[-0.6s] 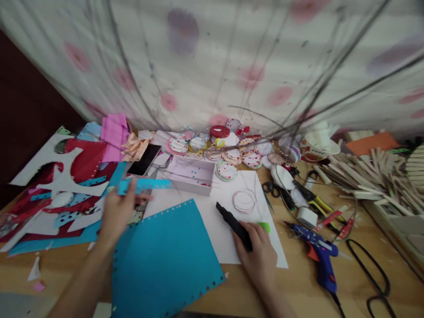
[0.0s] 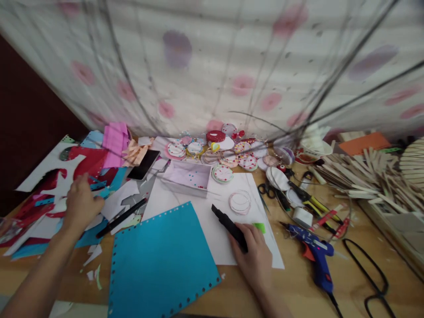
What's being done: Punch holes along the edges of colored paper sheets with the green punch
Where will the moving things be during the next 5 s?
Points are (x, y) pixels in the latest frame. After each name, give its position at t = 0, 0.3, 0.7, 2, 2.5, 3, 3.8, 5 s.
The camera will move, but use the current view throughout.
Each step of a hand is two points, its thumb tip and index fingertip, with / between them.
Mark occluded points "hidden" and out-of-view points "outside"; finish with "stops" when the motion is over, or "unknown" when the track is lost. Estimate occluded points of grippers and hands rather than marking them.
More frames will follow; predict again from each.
large blue paper sheet: (162, 261) (168, 261) (167, 266) (218, 293) (218, 298) (218, 303) (205, 271) (218, 272)
narrow blue punched paper strip: (98, 185) (109, 187) stops
black utility knife: (230, 227) (269, 214) (255, 184) (259, 193) stops
green paper punch: (260, 228) (260, 228) (260, 228) (268, 234) (247, 263) (251, 274) (235, 263) hidden
left hand: (106, 191)/(99, 175) (166, 231)/(167, 213) (170, 228)/(170, 224) (187, 265)/(188, 257) unknown
right hand: (234, 236)/(235, 224) (267, 223)/(274, 211) (258, 189)/(257, 184) (263, 238)/(273, 225) (247, 275)/(240, 254) (255, 290)/(239, 269) (225, 261)/(208, 215) unknown

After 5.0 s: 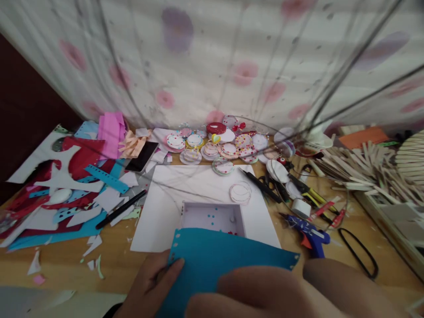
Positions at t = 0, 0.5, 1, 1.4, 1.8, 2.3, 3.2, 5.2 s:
large blue paper sheet: (219, 261) (218, 262) (220, 261) (224, 272) (224, 265) (222, 267) (226, 272) hidden
green paper punch: hidden (247, 235) (225, 209) (210, 224) (206, 219) (202, 224) (205, 229) (211, 223)
left hand: (180, 261)/(182, 266) (185, 260)/(188, 262) (194, 244)/(192, 259) (197, 247)/(196, 268) (196, 241)/(194, 260) (195, 242)/(196, 259) (197, 247)/(197, 265) unknown

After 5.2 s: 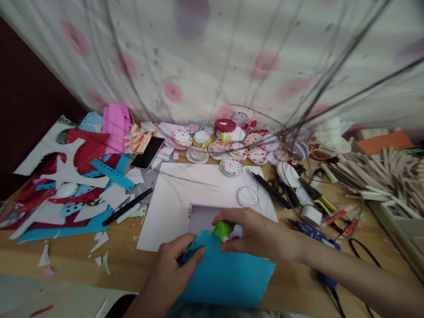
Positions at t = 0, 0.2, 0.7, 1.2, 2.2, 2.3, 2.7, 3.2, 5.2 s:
large blue paper sheet: hidden (229, 276) (229, 279) (228, 283) (221, 271) (219, 271) (225, 282) (226, 294) (215, 286)
green paper punch: (223, 231) (219, 234) (218, 236) (216, 238) (225, 224) (231, 220) (238, 215) (240, 216) (189, 222)
right hand: (222, 251)/(213, 227) (219, 256)/(210, 231) (217, 258)/(215, 239) (216, 253)/(217, 239) (220, 232)/(223, 230) (223, 229)/(225, 228) (234, 222)/(232, 222) (245, 213)/(229, 218) (238, 266)/(230, 253)

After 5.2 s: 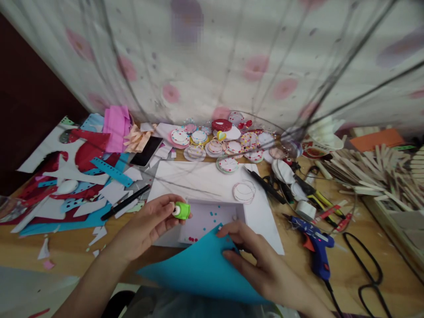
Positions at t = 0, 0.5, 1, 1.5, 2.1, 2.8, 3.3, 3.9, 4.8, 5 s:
large blue paper sheet: (205, 269) (212, 269) (257, 263) (344, 294) (244, 249) (247, 266) (246, 261) (246, 268) (247, 266) (248, 263)
green paper punch: (182, 210) (200, 226) (195, 223) (185, 220) (200, 213) (201, 230) (202, 232) (207, 234) (207, 231) (207, 227)
left hand: (180, 205)/(183, 202) (203, 215)/(204, 217) (194, 216)/(196, 213) (182, 220)/(187, 212) (203, 220)/(202, 204) (202, 238)/(202, 219) (200, 243)/(203, 221) (209, 247)/(210, 222) (208, 238)/(205, 220) (211, 233)/(208, 220)
right hand: (228, 251)/(220, 239) (225, 246)/(215, 237) (296, 241)/(289, 215) (320, 235)/(316, 224) (223, 210)/(222, 211) (223, 226)/(222, 230) (222, 224)/(220, 230) (220, 226)/(217, 234) (220, 223)/(216, 232) (219, 225)/(216, 227)

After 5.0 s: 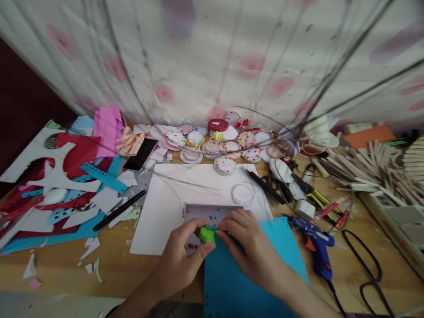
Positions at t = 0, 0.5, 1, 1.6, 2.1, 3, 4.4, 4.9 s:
large blue paper sheet: (252, 274) (263, 293) (262, 283) (266, 294) (235, 276) (236, 266) (238, 268) (241, 268)
green paper punch: (207, 235) (210, 230) (207, 230) (200, 225) (202, 214) (219, 234) (226, 225) (227, 227)
left hand: (211, 241)/(208, 226) (215, 238)/(215, 222) (211, 238)/(213, 222) (207, 240)/(208, 218) (201, 223)/(209, 211) (226, 257)/(222, 220) (211, 236)/(212, 242) (213, 233)/(214, 241)
right hand: (220, 232)/(217, 235) (213, 245)/(204, 225) (223, 237)/(217, 224) (299, 260)/(292, 255) (279, 259)/(277, 254) (224, 242)/(213, 226) (228, 241)/(217, 218) (231, 242)/(217, 223)

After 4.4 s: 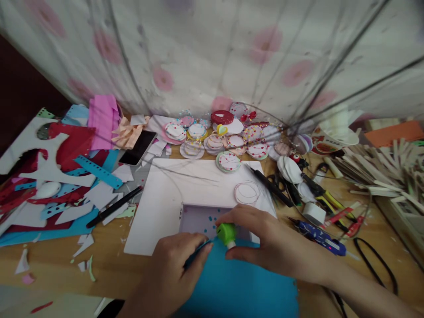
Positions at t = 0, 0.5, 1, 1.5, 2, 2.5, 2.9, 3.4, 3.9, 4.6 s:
large blue paper sheet: (238, 284) (242, 284) (237, 285) (242, 285) (238, 285) (231, 286) (223, 281) (216, 276) (215, 279) (218, 282)
green paper punch: (227, 234) (228, 235) (224, 238) (225, 240) (223, 239) (217, 240) (216, 232) (221, 225) (223, 219) (223, 238)
left hand: (208, 245)/(210, 251) (212, 241)/(212, 249) (211, 242)/(213, 244) (211, 241)/(214, 243) (209, 240)/(211, 240) (223, 266)/(218, 233) (217, 259)/(210, 219) (194, 245)/(193, 248) (194, 246)/(194, 253) (202, 242)/(203, 252)
right hand: (228, 253)/(217, 225) (231, 253)/(216, 231) (226, 261)/(214, 236) (227, 270)/(219, 244) (222, 261)/(220, 245) (219, 258)/(213, 243) (216, 252)/(213, 237) (216, 230)/(217, 233) (221, 213)/(220, 225) (221, 257)/(222, 239)

